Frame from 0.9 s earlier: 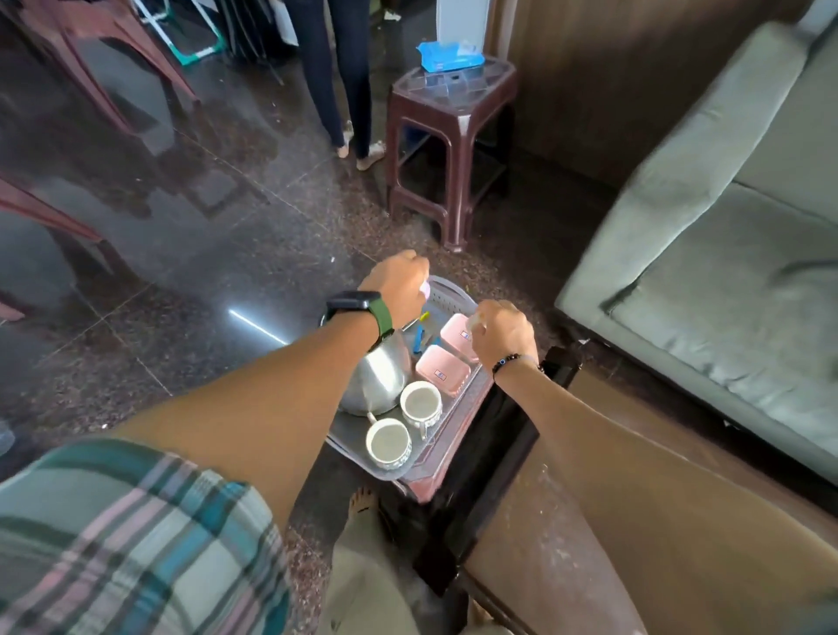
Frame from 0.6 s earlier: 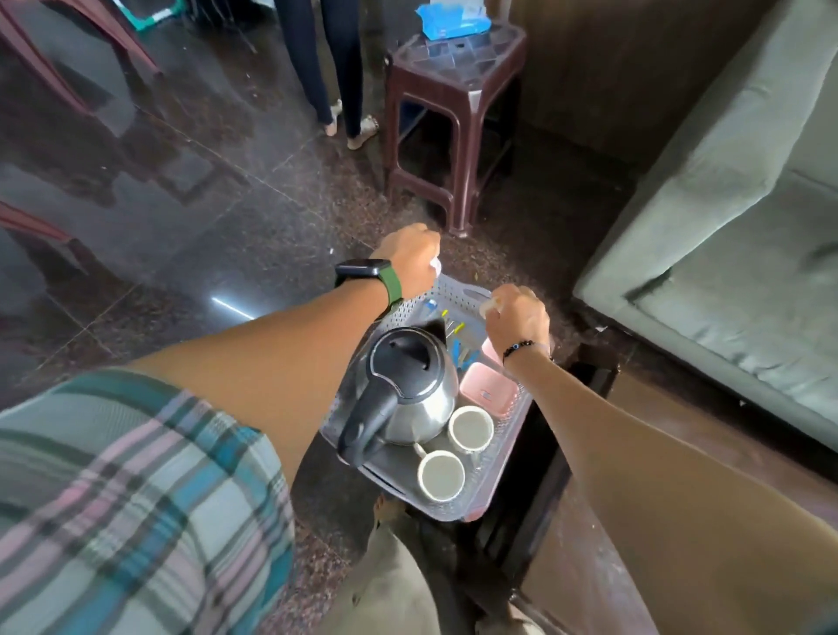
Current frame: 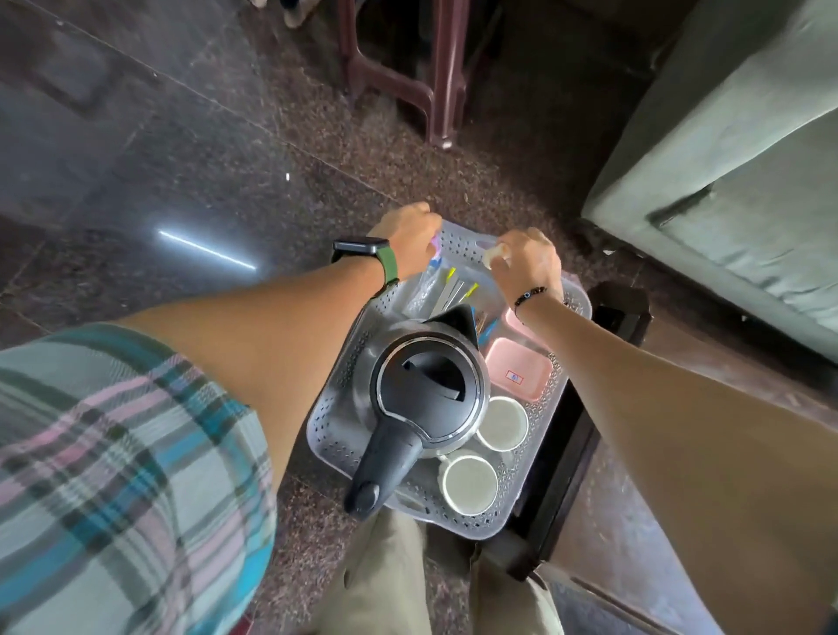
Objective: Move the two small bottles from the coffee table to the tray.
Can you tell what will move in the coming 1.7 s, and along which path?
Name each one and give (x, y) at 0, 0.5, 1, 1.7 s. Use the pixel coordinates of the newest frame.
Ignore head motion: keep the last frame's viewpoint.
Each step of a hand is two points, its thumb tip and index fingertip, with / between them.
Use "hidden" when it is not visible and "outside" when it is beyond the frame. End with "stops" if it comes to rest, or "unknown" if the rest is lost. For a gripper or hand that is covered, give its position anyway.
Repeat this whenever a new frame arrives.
small white and purple bottle: (435, 246) (436, 254) (432, 259) (424, 263)
small cream-colored bottle: (494, 257) (445, 250) stops
left hand: (430, 232)/(426, 234) (426, 240)/(430, 224) (418, 255)/(419, 247) (412, 256)/(425, 242)
right hand: (507, 253)/(503, 244) (456, 251)/(454, 240) (452, 257)/(450, 250) (460, 254)/(461, 241)

